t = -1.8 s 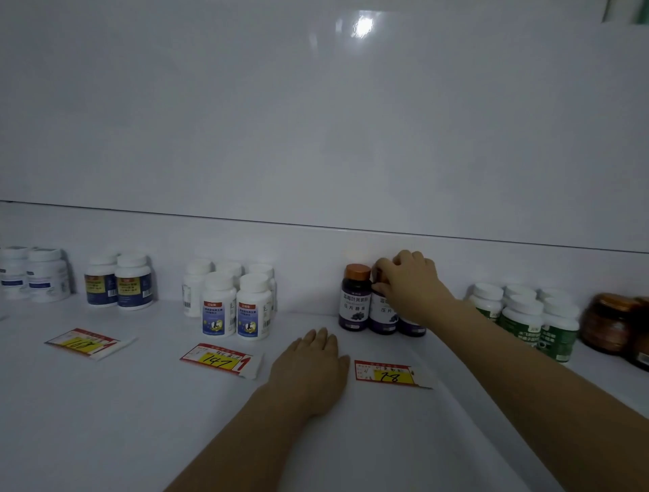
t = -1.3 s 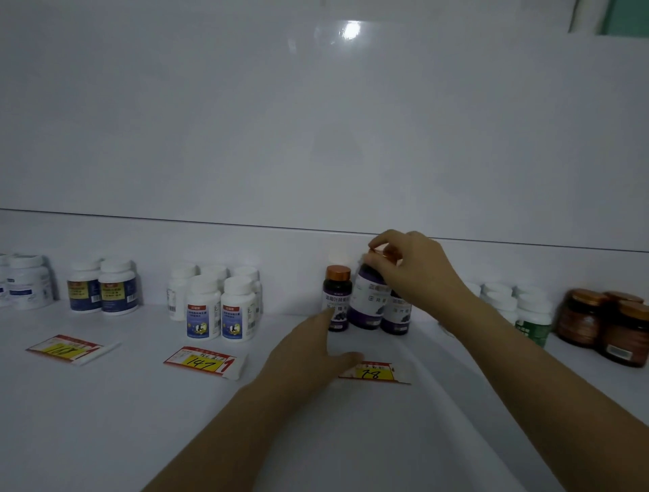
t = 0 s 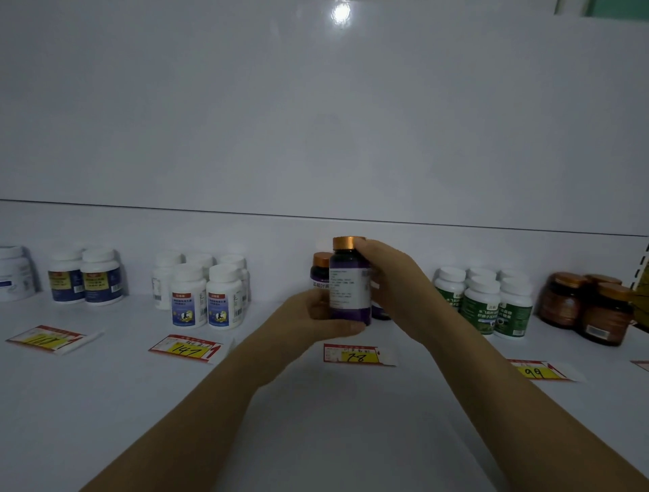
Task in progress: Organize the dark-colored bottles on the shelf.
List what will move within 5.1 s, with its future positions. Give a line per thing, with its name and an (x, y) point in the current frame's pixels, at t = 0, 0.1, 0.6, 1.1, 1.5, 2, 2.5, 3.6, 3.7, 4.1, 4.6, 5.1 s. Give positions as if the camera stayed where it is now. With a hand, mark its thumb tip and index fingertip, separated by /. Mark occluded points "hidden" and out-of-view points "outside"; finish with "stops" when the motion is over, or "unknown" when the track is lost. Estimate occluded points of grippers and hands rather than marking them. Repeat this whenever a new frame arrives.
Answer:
dark bottle with orange cap and purple-white label: (350, 282) (341, 285) (339, 283) (347, 280) (329, 277) (338, 272) (347, 309) (353, 288) stops
dark bottle with orange cap and purple-white label: (381, 300) (381, 300) (381, 300) (381, 300) (381, 300) (381, 300) (381, 300) (381, 300) (381, 300) (380, 288) (360, 279) (350, 288)
left hand: (363, 324)/(360, 292) (364, 321)/(352, 285) (369, 325)/(354, 288) (362, 324)/(352, 287) (335, 319)/(330, 275) (350, 320)/(347, 281) (347, 295)/(356, 316) (310, 332)/(303, 310) (311, 333)/(303, 310) (312, 333)/(304, 309) (364, 342)/(349, 293) (363, 338)/(361, 308)
right hand: (352, 244)/(340, 245) (337, 249)/(335, 250) (338, 253)/(334, 250) (350, 256)/(357, 235) (326, 277)/(334, 219) (333, 259)/(340, 216) (346, 271)/(344, 284) (342, 273)/(355, 263) (342, 269)/(352, 259) (381, 273)/(378, 254) (354, 250)/(356, 236) (360, 251)/(345, 248)

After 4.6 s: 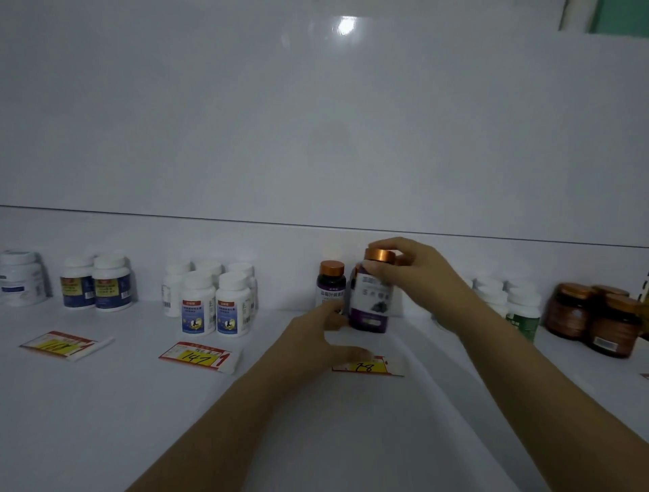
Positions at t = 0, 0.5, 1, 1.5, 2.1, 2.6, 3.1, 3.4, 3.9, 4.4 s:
dark bottle with orange cap and purple-white label: (372, 290) (362, 300) (367, 305) (369, 298) (362, 295) (358, 302) (360, 300) (330, 290) (366, 296) (367, 302)
left hand: (373, 352)/(357, 302) (372, 348)/(370, 317) (375, 356)/(373, 314) (377, 340)/(371, 305) (373, 334)/(357, 298) (371, 350)/(357, 309) (364, 344)/(360, 309) (343, 303)/(330, 263) (371, 312)/(366, 300) (367, 332)/(365, 317)
right hand: (364, 260)/(365, 246) (370, 261)/(354, 258) (366, 263)/(363, 263) (370, 270)/(367, 247) (363, 268)/(352, 259) (357, 276)/(347, 267) (360, 277)/(354, 258) (321, 309)/(326, 259) (363, 260)/(360, 258) (371, 263)/(364, 270)

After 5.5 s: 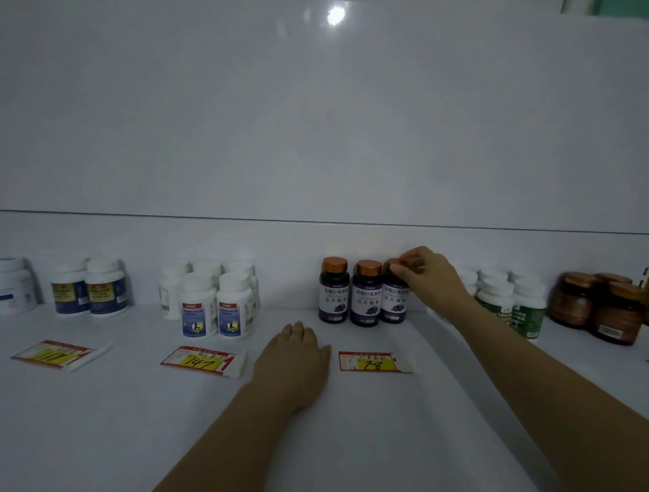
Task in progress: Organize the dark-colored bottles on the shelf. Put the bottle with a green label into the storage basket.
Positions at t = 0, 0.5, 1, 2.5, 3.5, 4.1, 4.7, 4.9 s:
white bottle with green label: (494, 306) (494, 306) (503, 310) (545, 295) (523, 313) (580, 300) (235, 357) outside
left hand: (326, 342)/(307, 318) (339, 323)/(324, 316) (497, 338)/(468, 308) (554, 329)/(534, 316) (529, 354)/(492, 322) (500, 353)/(474, 342) (152, 433)/(131, 408) outside
right hand: (390, 264)/(400, 260) (502, 264)/(486, 262) (499, 280)/(486, 263) (535, 254)/(516, 259) (512, 290)/(503, 282) (543, 268)/(527, 244) (203, 311)/(205, 275) outside

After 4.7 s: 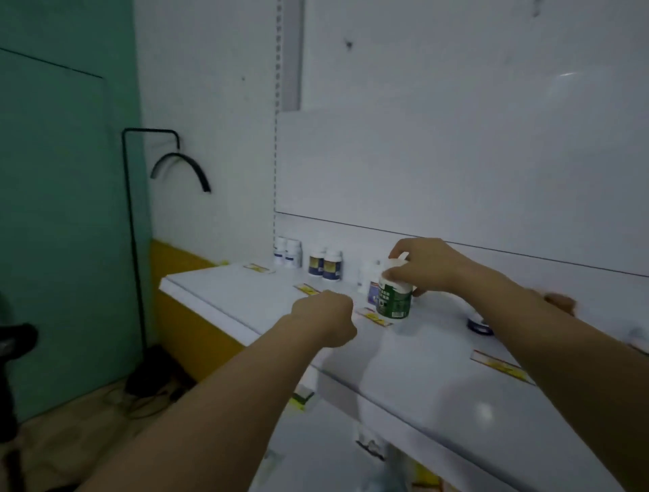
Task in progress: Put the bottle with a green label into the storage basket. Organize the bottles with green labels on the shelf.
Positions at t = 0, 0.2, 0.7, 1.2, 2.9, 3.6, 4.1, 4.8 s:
white bottle with green label: (394, 290) (250, 275) (59, 271) (67, 260) (213, 439) (204, 418) (204, 418) hidden
left hand: (352, 319)/(344, 310) (225, 310)/(221, 304) (54, 320)/(47, 317) (62, 300)/(54, 300) (193, 449)/(192, 450) (186, 386)/(186, 385) (170, 275)/(170, 273) (211, 247)/(228, 245)
right hand: (384, 272)/(388, 258) (256, 256)/(260, 238) (56, 260)/(61, 244) (67, 258)/(71, 255) (219, 442)/(225, 438) (204, 370)/(204, 368) (188, 253)/(187, 248) (237, 235)/(252, 225)

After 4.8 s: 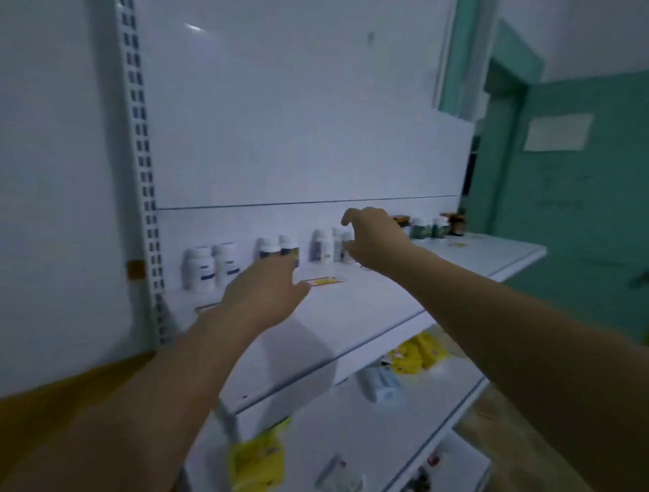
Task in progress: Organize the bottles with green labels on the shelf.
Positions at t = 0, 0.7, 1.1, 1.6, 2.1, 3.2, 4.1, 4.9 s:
white bottle with green label: hidden (440, 226) (440, 226) (440, 226) (440, 230) (453, 220) stops
left hand: (311, 277)/(298, 266) (607, 277)/(588, 271) (543, 243)/(530, 240) (473, 222)/(465, 224) (441, 241)/(427, 240) (466, 231)/(461, 222) (467, 227)/(454, 219) (469, 229)/(459, 220)
right hand: (351, 238)/(345, 221) outside (565, 237)/(564, 228) (480, 218)/(475, 214) (443, 218)/(439, 218) (457, 205)/(451, 207) (460, 207)/(452, 204) (458, 209)/(448, 209)

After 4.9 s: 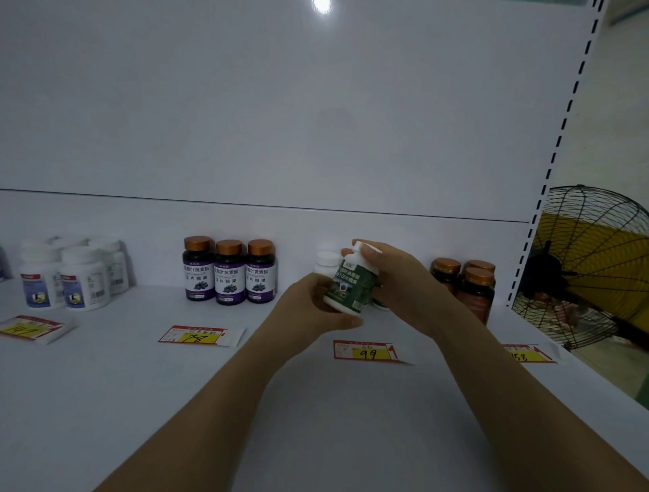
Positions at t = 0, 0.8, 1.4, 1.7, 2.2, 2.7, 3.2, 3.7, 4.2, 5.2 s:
white bottle with green label: (354, 279) (323, 262) (351, 298) (347, 292) (382, 283) (375, 294) stops
white bottle with green label: (327, 276) (327, 276) (327, 276) (327, 276) (327, 276) (327, 276) (325, 281) (323, 264) (340, 283) (342, 274)
left hand: (365, 316)/(350, 282) (324, 280)/(313, 239) (356, 276)/(355, 289) (367, 322)/(352, 288) (322, 323)/(307, 300) (321, 325)/(308, 302) (322, 324)/(307, 301) (338, 304)/(316, 279) (354, 318)/(348, 300) (358, 311)/(352, 289)
right hand: (361, 250)/(346, 246) (311, 286)/(321, 243) (344, 259)/(338, 279) (345, 269)/(343, 265) (377, 266)/(389, 248) (359, 255)/(369, 227) (321, 263)/(317, 258) (316, 229)/(326, 219) (346, 246)/(338, 251) (349, 234)/(347, 239)

